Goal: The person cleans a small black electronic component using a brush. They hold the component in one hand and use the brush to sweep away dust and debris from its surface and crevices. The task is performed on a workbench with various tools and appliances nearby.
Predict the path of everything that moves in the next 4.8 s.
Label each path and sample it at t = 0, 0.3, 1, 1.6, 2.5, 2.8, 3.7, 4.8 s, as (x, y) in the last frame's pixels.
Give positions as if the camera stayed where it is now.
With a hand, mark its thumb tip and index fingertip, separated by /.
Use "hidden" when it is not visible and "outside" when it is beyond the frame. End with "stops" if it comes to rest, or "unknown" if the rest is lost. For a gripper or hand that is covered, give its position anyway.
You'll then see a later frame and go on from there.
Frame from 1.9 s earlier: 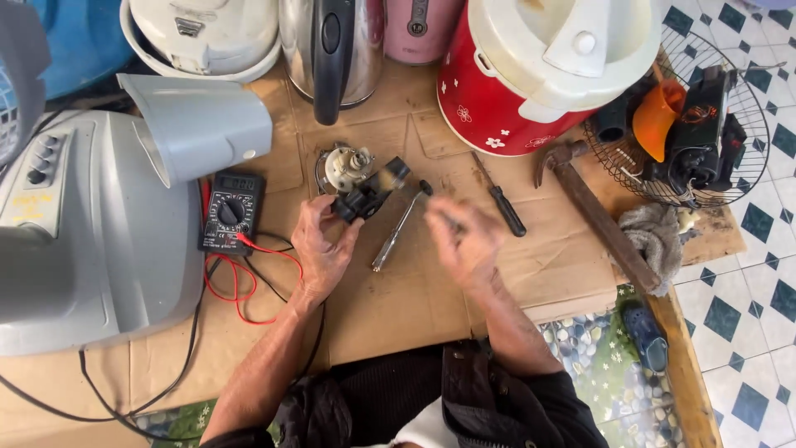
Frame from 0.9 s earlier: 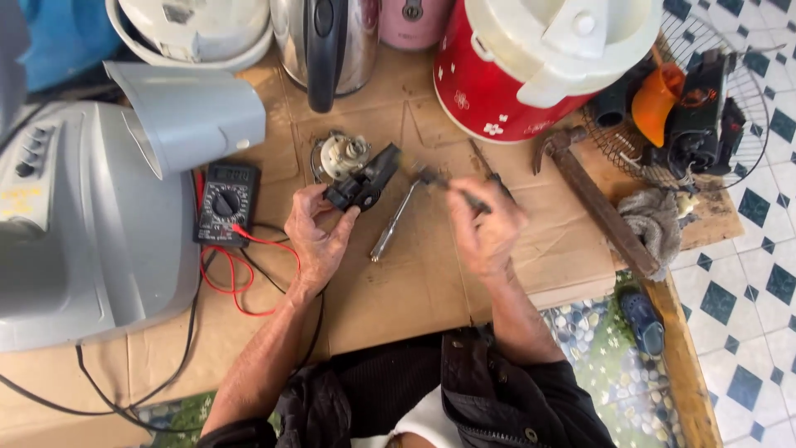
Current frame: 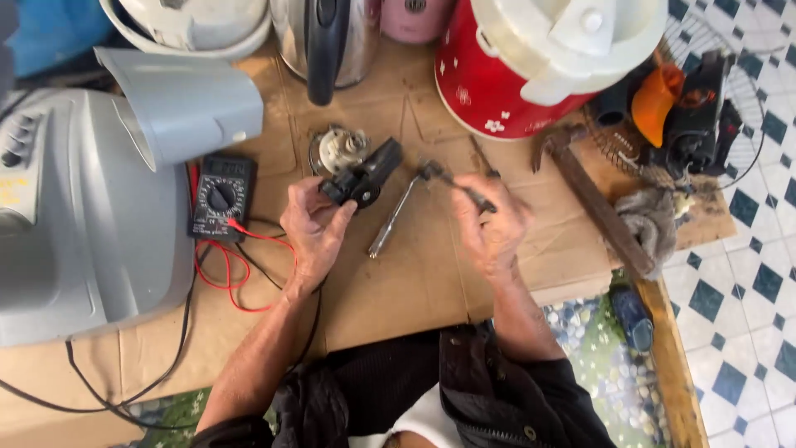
black plastic component: (363, 175) (363, 175) (364, 171) (368, 171) (364, 171) (363, 170) (362, 172) (377, 182)
black-handled paintbrush: (448, 180) (448, 181) (427, 195) (433, 194) (478, 165) (469, 176) (447, 185) (476, 163)
left hand: (356, 203)/(325, 182) (355, 201)/(324, 181) (352, 196)/(321, 173) (356, 196)/(325, 172) (354, 195)/(323, 173) (350, 193)/(320, 172) (342, 187)/(320, 170) (364, 207)/(354, 186)
right hand: (460, 186)/(455, 184) (462, 187)/(458, 184) (434, 202)/(433, 198) (441, 204)/(448, 200) (475, 179)/(479, 179) (483, 179)/(488, 179) (466, 188)/(469, 185) (485, 162)/(485, 165)

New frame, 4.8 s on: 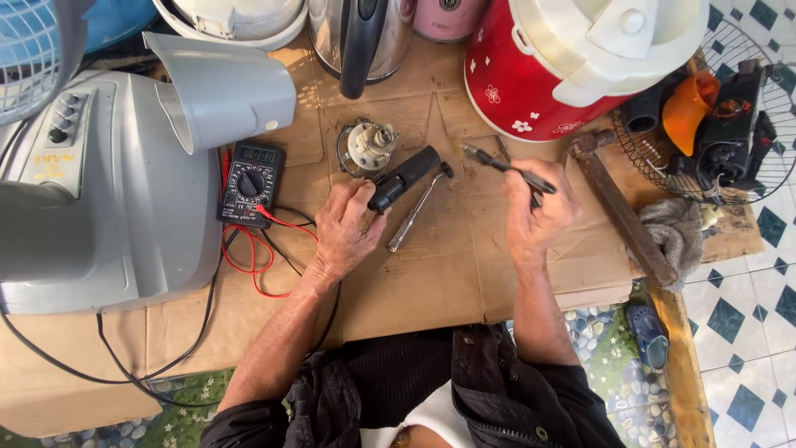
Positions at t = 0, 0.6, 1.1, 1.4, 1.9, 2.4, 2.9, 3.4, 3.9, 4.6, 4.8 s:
black plastic component: (398, 182) (397, 183) (389, 185) (394, 182) (393, 177) (392, 184) (390, 186) (376, 169) (382, 169) (385, 163) (390, 167)
black-handled paintbrush: (500, 165) (489, 167) (462, 186) (458, 190) (452, 201) (430, 221) (456, 229) (455, 238) (462, 197) (499, 182) (445, 205)
left hand: (383, 205)/(375, 184) (378, 206)/(382, 194) (381, 210)/(360, 173) (390, 225)/(365, 180) (376, 191)/(366, 176) (366, 181)/(367, 180) (365, 194)/(355, 171) (364, 205)/(359, 171) (368, 202)/(353, 165) (376, 201)/(354, 167) (380, 203)/(361, 166)
right hand: (509, 165)/(509, 168) (500, 165)/(500, 165) (474, 185)/(474, 184) (461, 191)/(469, 190) (454, 202)/(463, 209) (427, 227)/(439, 228) (457, 234)/(467, 233) (457, 252)/(473, 252) (462, 210)/(465, 213) (500, 175)/(498, 179) (446, 207)/(457, 213)

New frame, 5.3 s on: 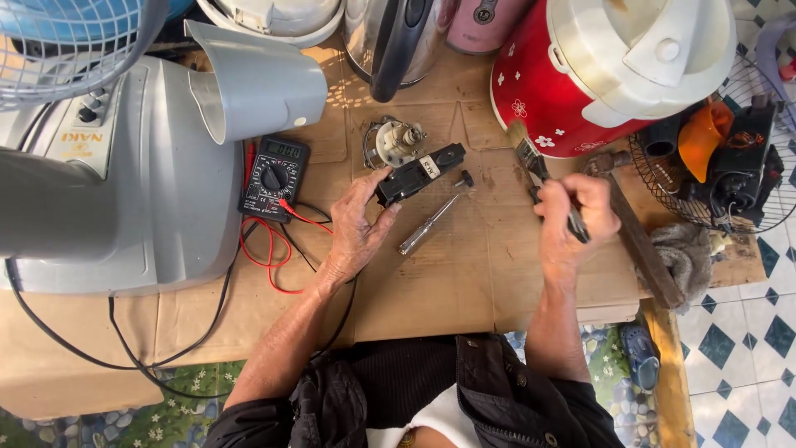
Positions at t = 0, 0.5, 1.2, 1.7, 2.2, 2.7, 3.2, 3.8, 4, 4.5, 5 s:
black plastic component: (418, 174) (417, 175) (418, 179) (419, 194) (425, 192) (432, 190) (415, 186) (418, 196) stops
black-handled paintbrush: (545, 180) (501, 208) (501, 219) (495, 160) (488, 160) (489, 164) (540, 206) (483, 234) (513, 206) (495, 214) (492, 228)
left hand: (398, 203)/(387, 169) (397, 205)/(388, 170) (388, 201)/(390, 176) (391, 213)/(381, 187) (394, 216)/(384, 178) (411, 228)/(391, 167) (391, 202)/(376, 163) (396, 208)/(380, 165) (398, 210)/(381, 168) (401, 212)/(382, 173) (403, 214)/(382, 177)
right hand: (551, 181)/(557, 186) (504, 209)/(515, 203) (505, 218)/(518, 209) (503, 198)/(494, 162) (477, 183)/(476, 160) (480, 185)/(489, 165) (572, 228)/(538, 207) (487, 255)/(485, 235) (517, 223)/(518, 203) (495, 228)/(498, 210) (494, 246)/(495, 226)

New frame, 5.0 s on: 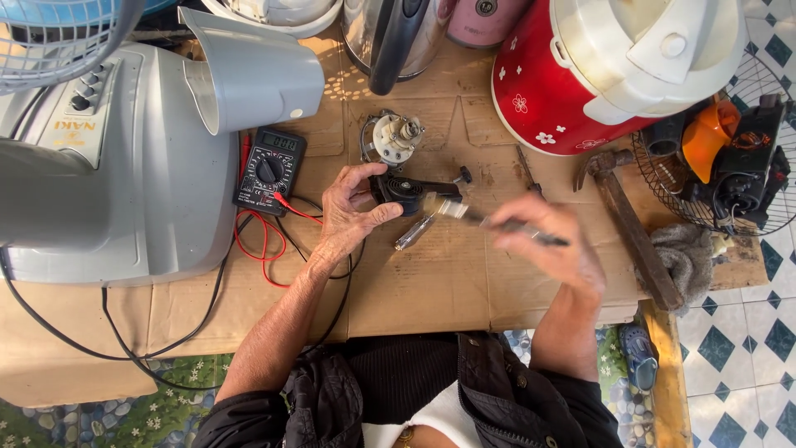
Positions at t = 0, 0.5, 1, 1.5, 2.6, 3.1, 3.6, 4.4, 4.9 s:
black plastic component: (413, 192) (408, 189) (411, 188) (413, 192) (410, 195) (406, 195) (403, 192) (401, 189) (397, 197)
black-handled paintbrush: (493, 223) (497, 199) (524, 189) (486, 226) (481, 230) (479, 211) (513, 180) (505, 198) (484, 203)
left hand: (402, 207)/(382, 169) (399, 201)/(379, 168) (395, 198)/(376, 164) (400, 204)/(383, 168) (402, 206)/(383, 169) (401, 207)/(380, 170) (405, 208)/(381, 165) (402, 211)/(373, 153) (398, 224)/(381, 155)
right hand: (494, 241)/(495, 220) (497, 210)/(500, 195) (516, 201)/(524, 184) (487, 247)/(493, 229) (482, 245)/(489, 232) (476, 223)/(482, 211) (517, 184)/(521, 178) (507, 202)/(515, 194) (481, 203)/(488, 198)

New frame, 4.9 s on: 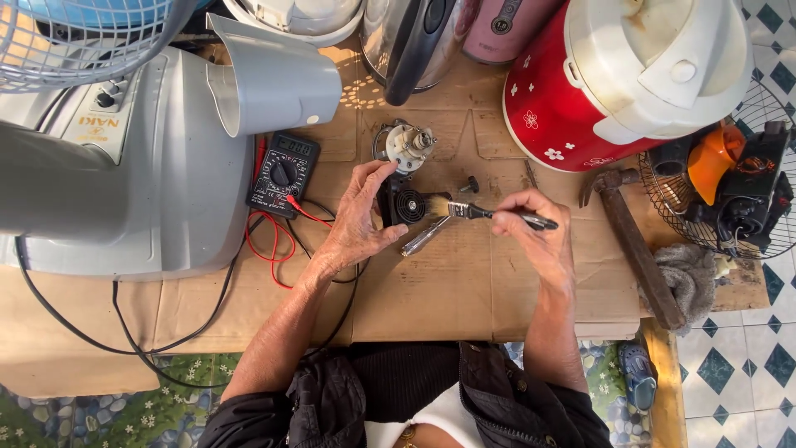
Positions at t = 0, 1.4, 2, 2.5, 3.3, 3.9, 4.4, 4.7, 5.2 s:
black-handled paintbrush: (493, 214) (497, 207) (491, 203) (482, 200) (480, 189) (503, 178) (470, 191) (482, 190) (472, 191)
left hand: (408, 230)/(396, 163) (386, 199)/(374, 172) (385, 205)/(373, 174) (383, 202)/(363, 166) (386, 202)/(372, 173) (394, 207)/(380, 173) (392, 208)/(383, 174) (389, 210)/(386, 174) (390, 212)/(391, 179)
right hand: (490, 215)/(497, 210) (488, 206)/(499, 203) (491, 199)/(500, 194) (484, 201)/(495, 192) (502, 180)/(495, 179) (520, 175)/(514, 172) (488, 183)/(487, 182) (511, 179)/(505, 178) (496, 181)/(491, 179)

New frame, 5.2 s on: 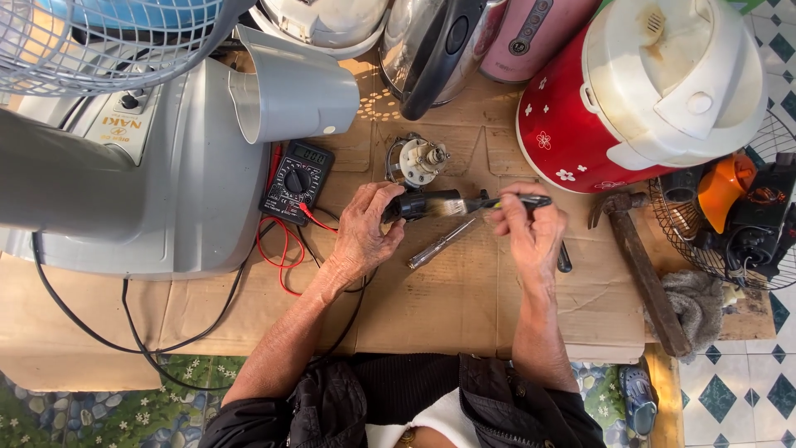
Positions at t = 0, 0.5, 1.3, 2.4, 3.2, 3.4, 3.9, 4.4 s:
black-handled paintbrush: (483, 204) (508, 198) (484, 206) (528, 193) (521, 200) (499, 202) (508, 214) (519, 204)
left hand: (400, 221)/(403, 189) (400, 221)/(408, 192) (397, 226)/(410, 202) (399, 231)/(413, 206) (417, 226)/(409, 200) (420, 227)/(410, 202) (419, 236)/(414, 209) (418, 242)/(419, 214)
right hand: (507, 195)/(502, 193) (529, 192)/(524, 191) (511, 197)/(505, 199) (549, 176)/(542, 178) (543, 193)/(539, 190) (523, 192)/(519, 190) (539, 207)/(534, 204) (541, 192)/(538, 192)

